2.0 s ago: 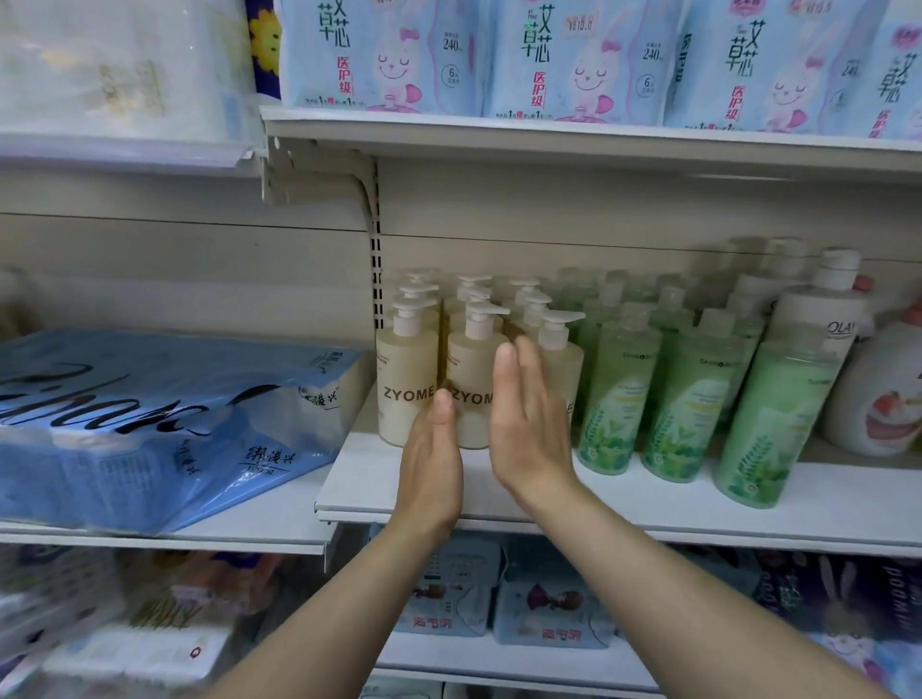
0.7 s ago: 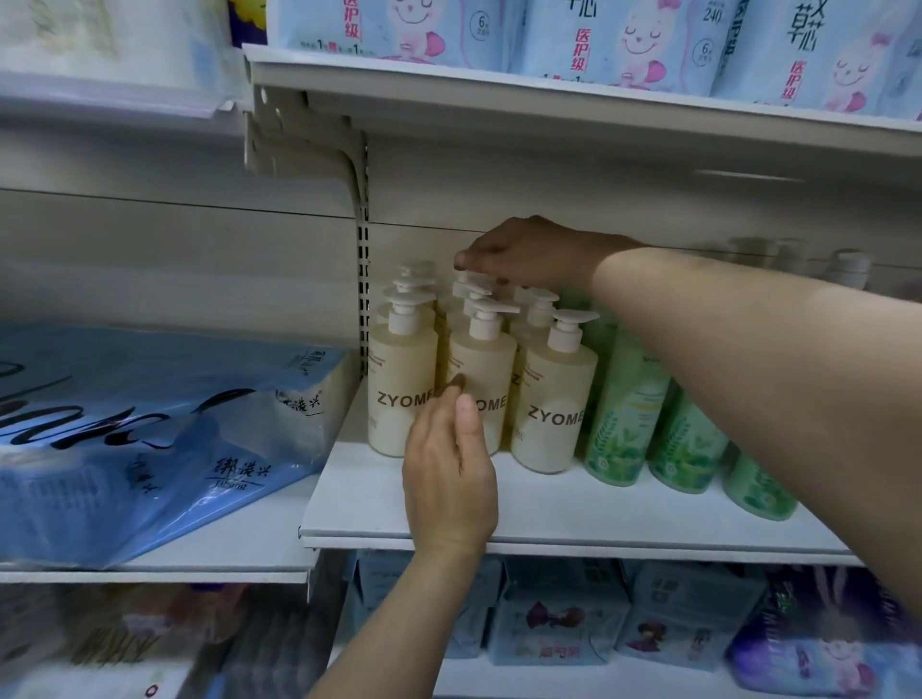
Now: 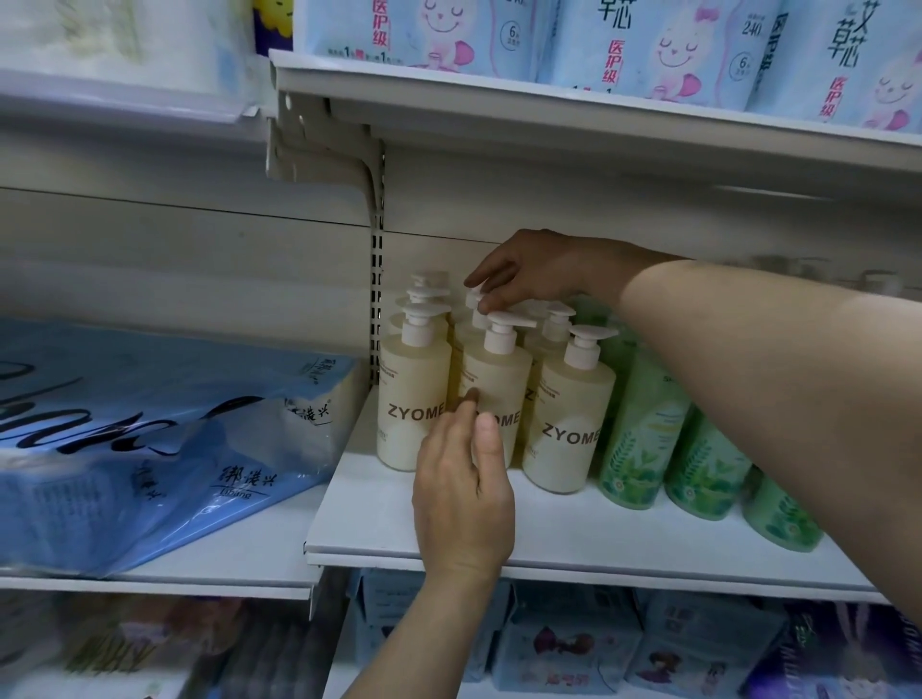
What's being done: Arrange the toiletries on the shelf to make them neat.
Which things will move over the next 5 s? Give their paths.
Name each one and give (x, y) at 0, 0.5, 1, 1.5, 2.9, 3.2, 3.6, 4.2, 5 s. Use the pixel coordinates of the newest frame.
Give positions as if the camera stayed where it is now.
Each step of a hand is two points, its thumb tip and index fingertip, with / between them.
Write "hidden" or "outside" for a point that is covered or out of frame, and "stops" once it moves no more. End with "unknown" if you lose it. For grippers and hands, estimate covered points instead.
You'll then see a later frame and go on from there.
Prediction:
left hand: (480, 420)/(475, 394) (486, 419)/(478, 395) (487, 419)/(477, 394) (489, 420)/(475, 394) (489, 418)/(464, 398) (496, 419)/(476, 410) (493, 421)/(471, 404) (591, 436)/(557, 398) (616, 448)/(600, 404)
right hand: (480, 308)/(468, 285) (463, 304)/(461, 273) (471, 303)/(474, 291) (480, 306)/(475, 290) (482, 327)/(480, 274) (483, 327)/(484, 270) (484, 330)/(484, 265) (575, 338)/(565, 290) (569, 316)/(560, 271)

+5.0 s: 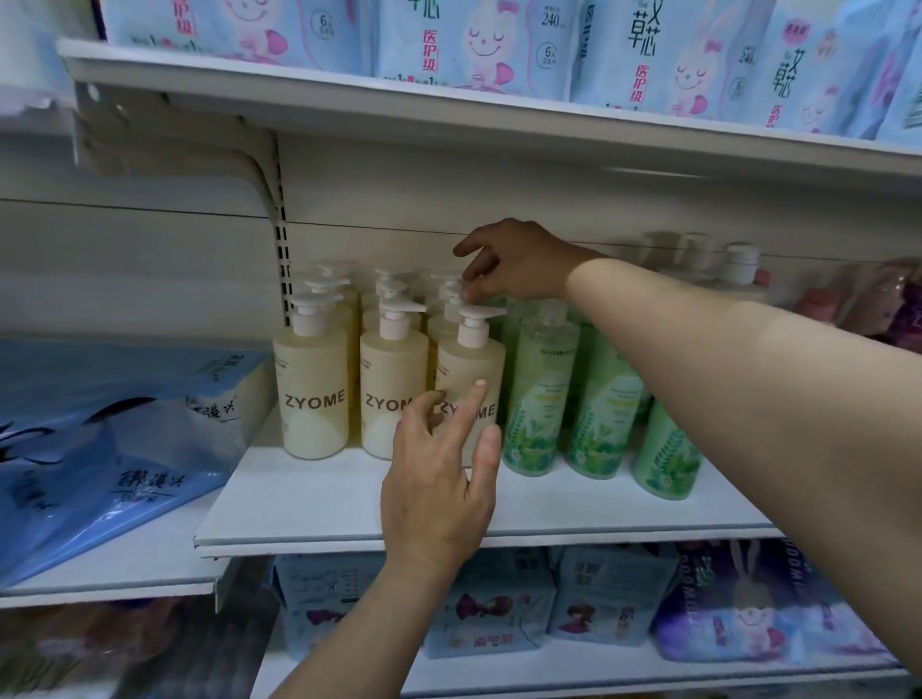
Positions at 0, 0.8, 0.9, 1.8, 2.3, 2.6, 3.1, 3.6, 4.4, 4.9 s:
green bottle with leaf label: (540, 393) (540, 393) (540, 393) (540, 393) (540, 393) (540, 393) (540, 393) (540, 393) (551, 387) (543, 373)
left hand: (488, 420)/(485, 380) (486, 425)/(479, 376) (485, 424)/(479, 376) (485, 422)/(476, 376) (469, 418)/(440, 378) (446, 414)/(431, 384) (449, 414)/(445, 384) (433, 416)/(422, 382) (537, 415)/(524, 395) (538, 396)/(518, 394)
right hand: (461, 299)/(456, 255) (445, 300)/(447, 257) (444, 300)/(449, 255) (450, 300)/(450, 247) (433, 268)/(450, 225) (524, 291)/(502, 306) (513, 418)/(500, 399) (549, 422)/(522, 415) (609, 434)/(563, 435) (590, 416)/(543, 425)

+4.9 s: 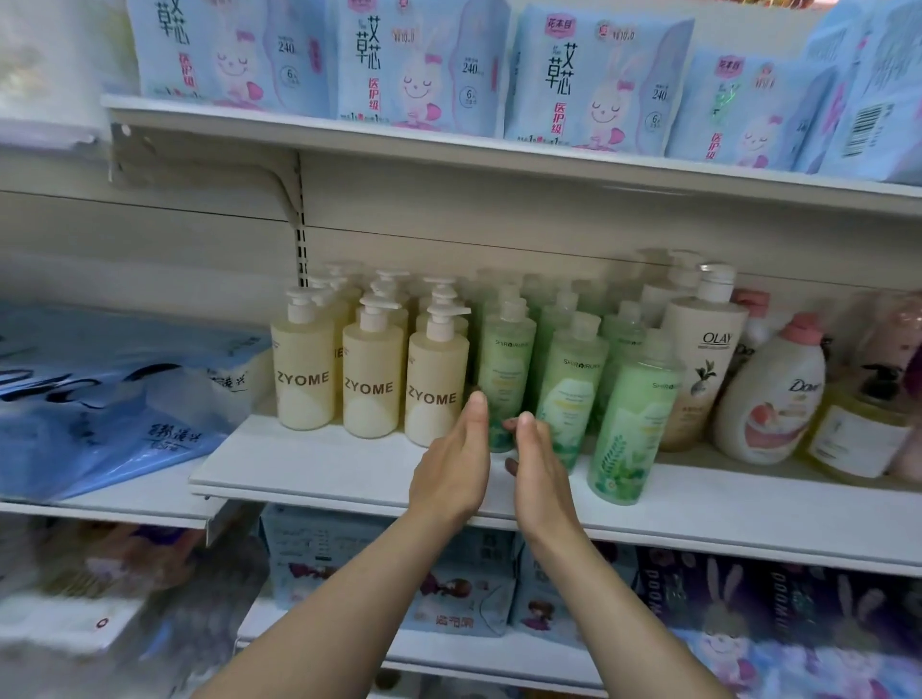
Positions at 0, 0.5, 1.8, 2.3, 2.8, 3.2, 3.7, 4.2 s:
green bottle with leaf label: (634, 421) (634, 421) (634, 421) (634, 421) (641, 410) (637, 394) (633, 385) (630, 390)
left hand: (477, 390)/(483, 391) (478, 387)/(491, 394) (409, 398)/(411, 389) (561, 441)/(562, 407) (621, 440)/(622, 424) (633, 416)/(631, 414) (628, 411)/(628, 412) (554, 418)/(545, 405)
right hand: (527, 414)/(495, 421) (525, 405)/(489, 424) (522, 422)/(484, 420) (728, 493)/(706, 453) (706, 464)/(683, 437) (700, 433)/(673, 420) (699, 426)/(661, 410) (628, 441)/(600, 422)

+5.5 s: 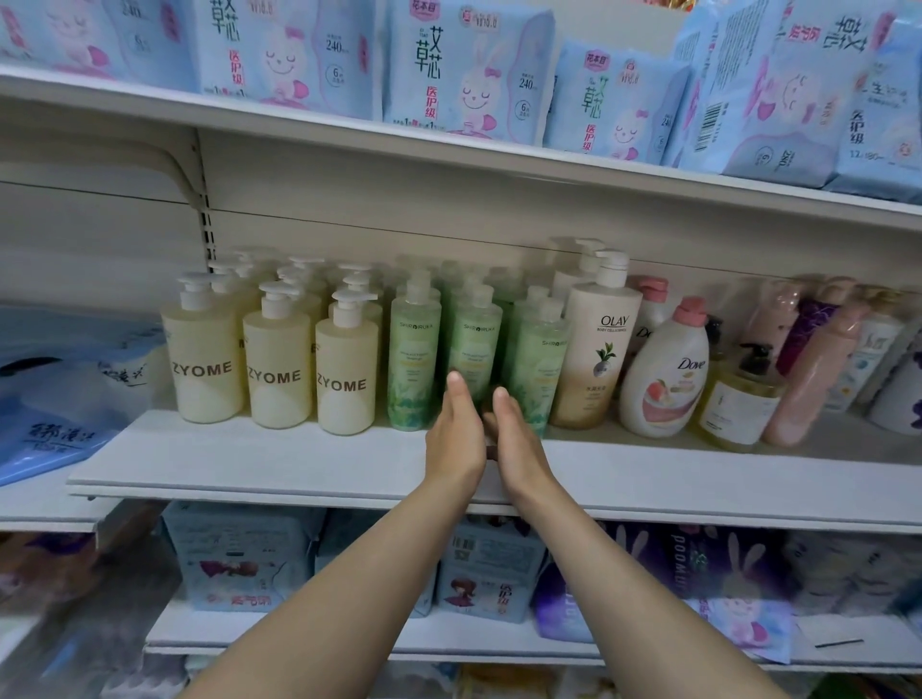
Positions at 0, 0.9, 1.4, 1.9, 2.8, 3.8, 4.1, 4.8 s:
left hand: (450, 372)/(467, 373) (387, 379)/(399, 365) (385, 371)/(396, 365) (387, 368)/(400, 363) (391, 368)/(408, 366) (425, 367)/(447, 377) (431, 366)/(453, 376) (491, 378)/(509, 385)
right hand: (497, 389)/(482, 384) (467, 392)/(459, 377) (439, 379)/(438, 371) (434, 373)/(428, 374) (432, 377)/(431, 372) (492, 380)/(475, 379) (497, 381)/(482, 375) (591, 393)/(575, 380)

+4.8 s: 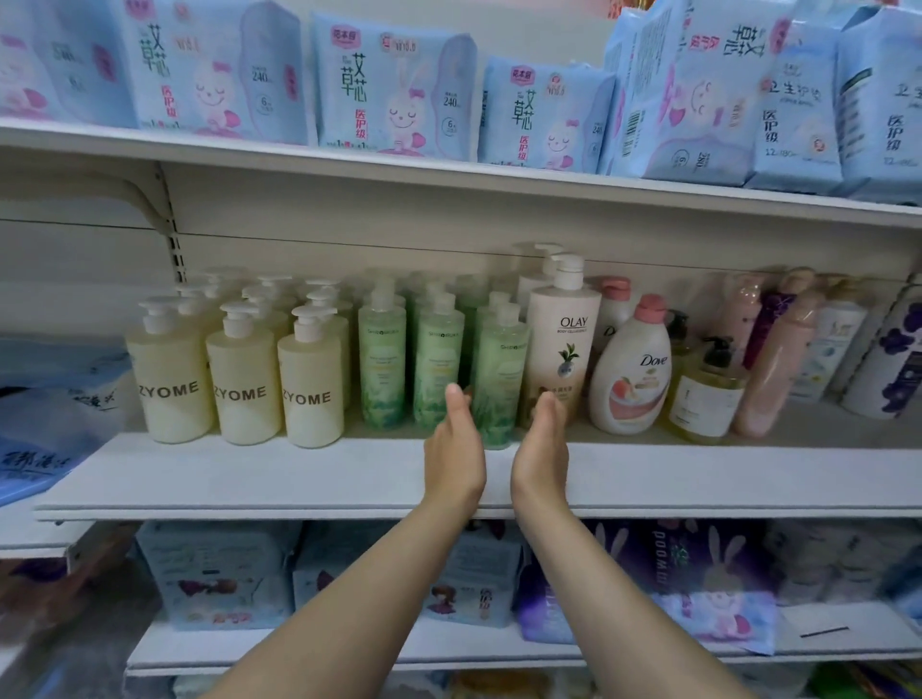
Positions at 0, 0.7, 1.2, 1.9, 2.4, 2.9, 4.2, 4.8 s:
green bottle with leaf label: (498, 376) (496, 364) (493, 360) stops
left hand: (448, 384)/(473, 389) (477, 381)/(477, 381) (488, 381)/(473, 370) (481, 383)/(470, 374) (480, 385)/(468, 376) (462, 390)/(457, 380) (412, 377)/(419, 367) (411, 379)/(416, 366)
right hand: (549, 394)/(535, 382) (528, 382)/(492, 390) (508, 374)/(498, 358) (504, 359)/(494, 356) (501, 361)/(497, 356) (502, 363)/(497, 354) (458, 389)/(443, 380) (445, 392)/(443, 371)

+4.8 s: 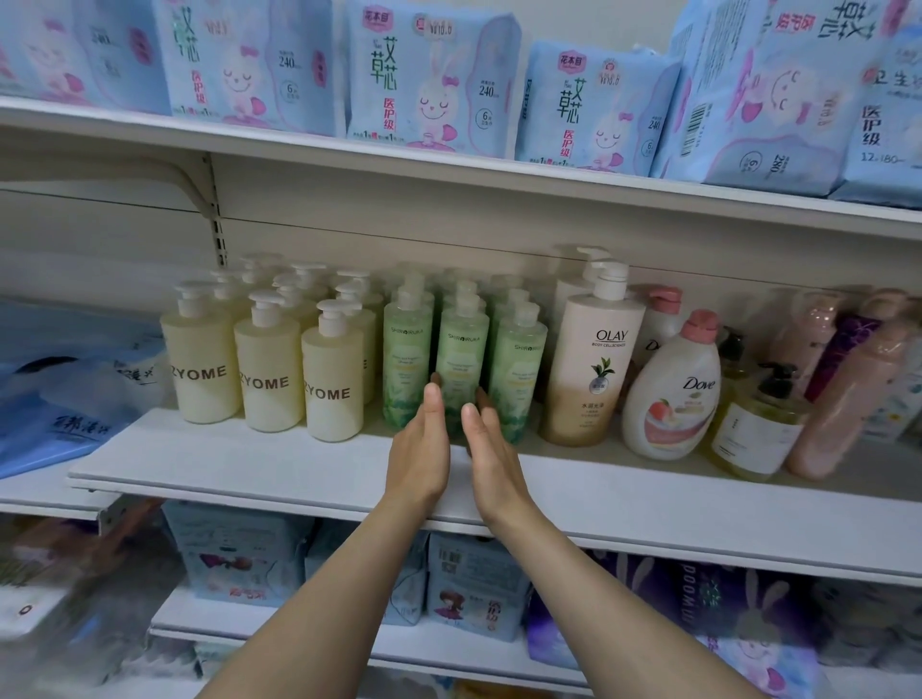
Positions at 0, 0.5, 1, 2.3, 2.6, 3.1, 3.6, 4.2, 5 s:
left hand: (430, 384)/(438, 369) (414, 390)/(423, 380) (572, 402)/(570, 401) (570, 380)/(561, 369) (559, 383)/(557, 368) (562, 382)/(558, 367) (564, 378)/(553, 367) stops
right hand: (462, 401)/(465, 376) (473, 401)/(467, 382) (630, 392)/(608, 397) (614, 352)/(628, 346) (616, 351)/(611, 351) (612, 357)/(612, 351) (607, 365)/(618, 355) (602, 361)/(620, 356) (615, 375)/(629, 361)

